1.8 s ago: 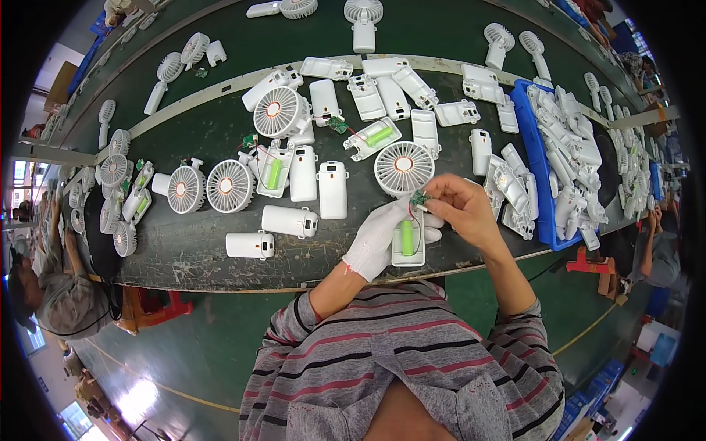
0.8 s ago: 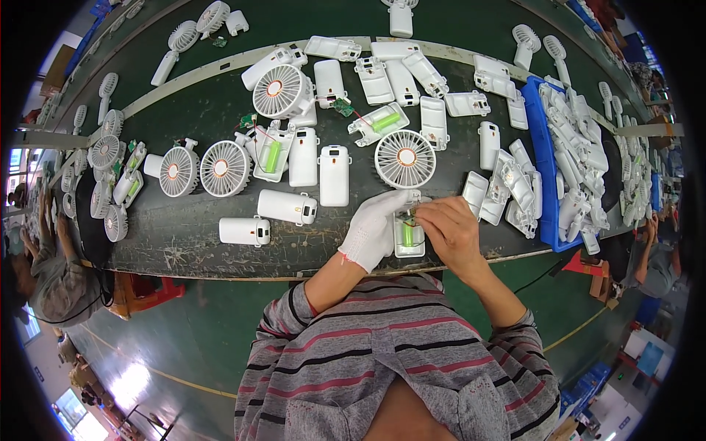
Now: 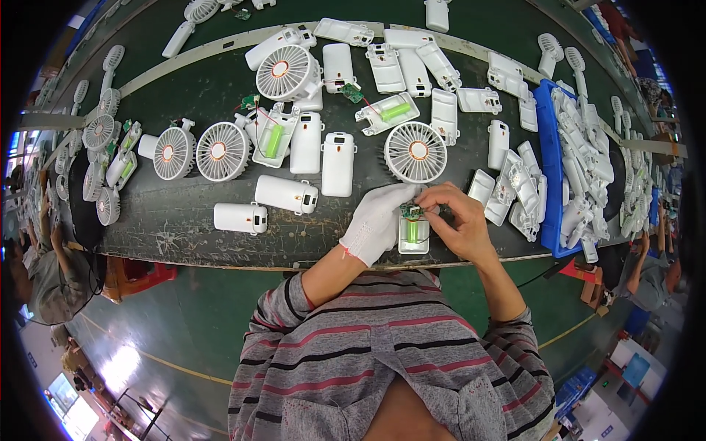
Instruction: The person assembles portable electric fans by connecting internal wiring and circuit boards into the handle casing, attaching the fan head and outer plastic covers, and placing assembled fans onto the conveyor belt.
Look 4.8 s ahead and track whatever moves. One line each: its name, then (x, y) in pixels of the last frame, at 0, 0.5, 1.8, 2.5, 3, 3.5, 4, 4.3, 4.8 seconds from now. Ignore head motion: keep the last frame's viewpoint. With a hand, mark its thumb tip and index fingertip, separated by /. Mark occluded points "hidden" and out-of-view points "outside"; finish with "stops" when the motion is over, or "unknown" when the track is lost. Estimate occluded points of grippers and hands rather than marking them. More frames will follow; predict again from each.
white handheld fan: (415, 183) (415, 183) (409, 179) (400, 177) (401, 167) (401, 179) (407, 164) (406, 164) (403, 159)
left hand: (411, 186)/(423, 188) (408, 186)/(421, 188) (408, 187)/(418, 196) (412, 194)/(418, 189) (412, 189)/(417, 186) (412, 185)/(418, 188) (411, 166)/(417, 173) stops
right hand: (429, 213)/(426, 202) (431, 203)/(432, 196) (431, 200)/(423, 195) (417, 178)/(421, 171) (425, 176)/(430, 175) (413, 179)/(421, 178) (407, 200)/(409, 189) (409, 190)/(415, 185) (409, 183)/(419, 181)

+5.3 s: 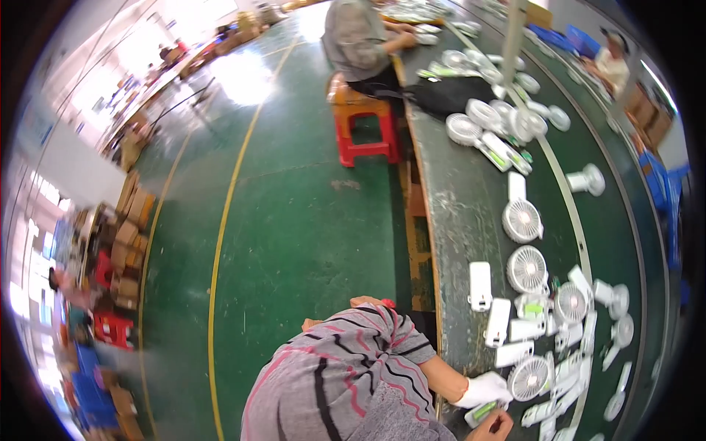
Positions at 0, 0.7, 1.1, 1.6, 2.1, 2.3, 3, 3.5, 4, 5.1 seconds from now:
white handheld fan: (511, 392) (507, 376) (511, 373) (510, 374) (511, 373) (510, 373) (508, 372) (509, 372) (506, 382) (506, 381)
left hand: (509, 396)/(505, 401) (506, 380)/(508, 383) (511, 377)/(511, 382) (509, 379)/(512, 384) (511, 378)/(514, 384) (509, 378)/(513, 383) (510, 378)/(514, 382) (511, 376)/(513, 380) (507, 384)/(507, 390) (507, 386)/(511, 389)
right hand: (501, 404)/(499, 407) (494, 398)/(501, 400) (488, 416)/(497, 409) (490, 404)/(506, 399) (480, 400)/(502, 395) (484, 402)/(505, 399) (477, 393)/(504, 392) (484, 419)/(501, 415) (478, 423)/(489, 417) (482, 406)/(489, 408)

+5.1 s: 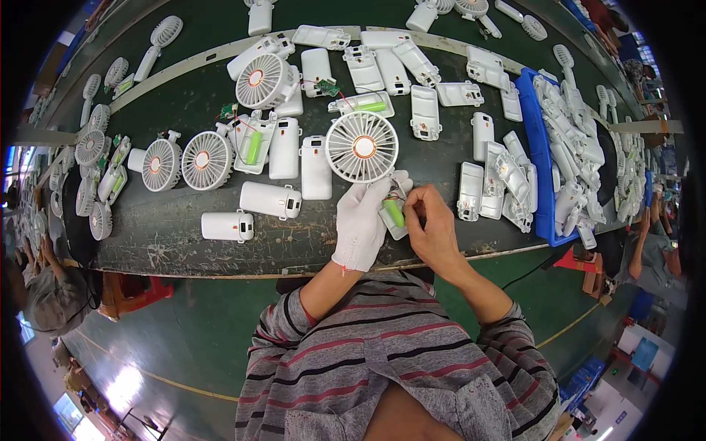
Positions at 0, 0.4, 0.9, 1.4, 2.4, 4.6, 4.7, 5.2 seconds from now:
white handheld fan: (376, 179) (403, 186) (406, 182) (401, 185) (384, 182) outside outside outside
white plastic handle cover: (470, 191) (471, 189) (465, 170) (444, 183) (435, 188) (456, 98) (462, 52) outside
left hand: (382, 179)/(391, 170) (392, 187)/(402, 184) (386, 171)/(396, 170) (399, 182)/(405, 170) (395, 157)/(413, 155) (399, 141)/(402, 123) (385, 139)/(391, 126) (376, 135)/(387, 127)
right hand: (407, 210)/(412, 201) (459, 188)/(473, 167) (471, 178)/(484, 148) (447, 199)/(447, 167) (440, 201)/(448, 167) (467, 92)/(450, 121) (467, 49)/(467, 72) (341, 31)/(342, 29)

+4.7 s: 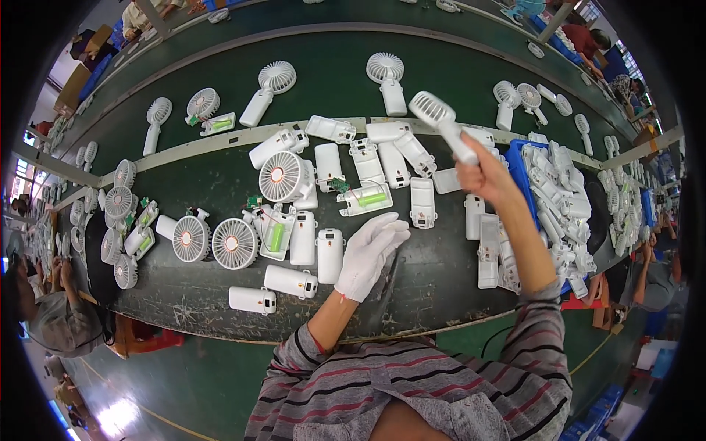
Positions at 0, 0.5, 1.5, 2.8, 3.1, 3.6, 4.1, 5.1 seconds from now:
white handheld fan: (443, 125) (530, 119) stops
white plastic handle cover: (459, 144) (445, 82) hidden hidden hidden hidden hidden hidden
round white fan head: (285, 176) (285, 176) (434, 126) (485, 138) (501, 142) (481, 234) (443, 199) (389, 211)
handle casing with green battery: (366, 198) (366, 198) (374, 218) (394, 276) (396, 267) (377, 241) (402, 271) (390, 282)
small green circuit board: (339, 184) (339, 184) (379, 204) (411, 229) (438, 232) (405, 244) (424, 283) (397, 249)
left hand: (392, 230)/(397, 216) (384, 226)/(394, 217) (362, 246)/(375, 199) (374, 284)/(416, 226) (413, 275)/(423, 264) (374, 223)/(402, 224) (414, 282)/(431, 256) (389, 243)/(408, 254)
right hand: (464, 136)/(464, 159) (354, 125)/(355, 120) (459, 157)/(438, 94) (506, 155)/(482, 127) (520, 162)/(502, 134) (483, 277)/(487, 188) (455, 206)/(448, 182) (426, 258)/(433, 229)

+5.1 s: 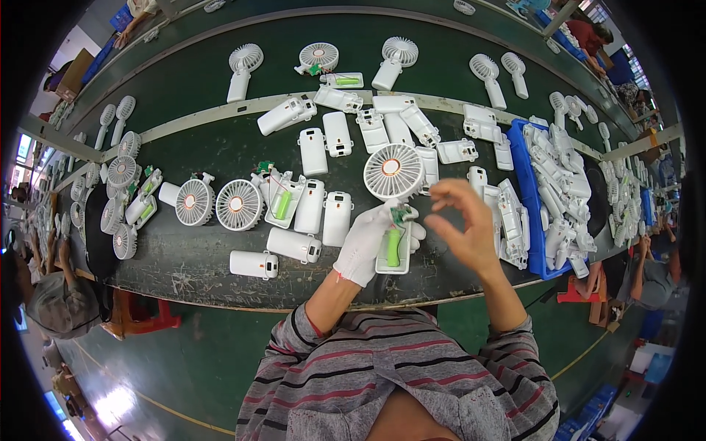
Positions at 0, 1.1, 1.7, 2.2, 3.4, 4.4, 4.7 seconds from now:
round white fan head: (394, 173) (392, 181) (405, 202) (404, 200) (404, 201) (402, 198) (397, 197)
handle casing with green battery: (394, 245) (409, 253) (409, 265) stops
small green circuit board: (400, 215) (419, 212) (413, 243) (412, 235) (409, 245) stops
left hand: (393, 204)/(412, 217) (398, 212)/(415, 217) (403, 227)/(414, 235) (400, 227)/(414, 235) (408, 241)/(417, 240) (404, 232)/(412, 232) (402, 232)/(412, 230)
right hand: (430, 217)/(437, 187) (428, 219)/(432, 208) (422, 249)/(423, 244) (424, 239)/(422, 235) (416, 246)/(417, 241) (411, 250)/(415, 247) (416, 246)/(424, 246)

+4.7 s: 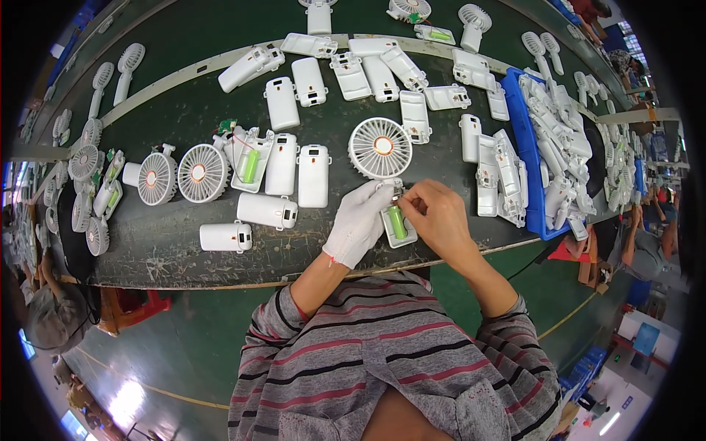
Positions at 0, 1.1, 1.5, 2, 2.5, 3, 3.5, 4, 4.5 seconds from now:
round white fan head: (379, 149) (344, 132) (343, 131) (346, 124) (363, 127) (364, 128) (366, 131) (321, 140) (340, 124)
handle casing with green battery: (397, 219) (381, 194) (382, 192) (383, 184) (403, 175) (408, 181) (409, 196) (376, 207) (387, 196)
white plastic handle cover: (415, 117) (423, 117) (429, 158) (428, 162) (410, 169) (407, 172) (408, 192) (378, 204) (388, 194)
left hand: (388, 187)/(399, 185) (366, 166)/(376, 161) (371, 166)/(378, 162) (372, 155)/(379, 156) (370, 143)/(392, 141) (403, 158)/(402, 149) (400, 186)/(408, 157) (385, 209)/(381, 167) (381, 188)/(378, 155)
right hand: (404, 203)/(414, 203) (427, 108)/(426, 86) (455, 191)/(439, 157) (432, 179)/(440, 145) (418, 185)/(422, 153) (413, 194)/(415, 161) (401, 225)/(396, 218) (371, 232)/(382, 209) (379, 228)/(383, 216)

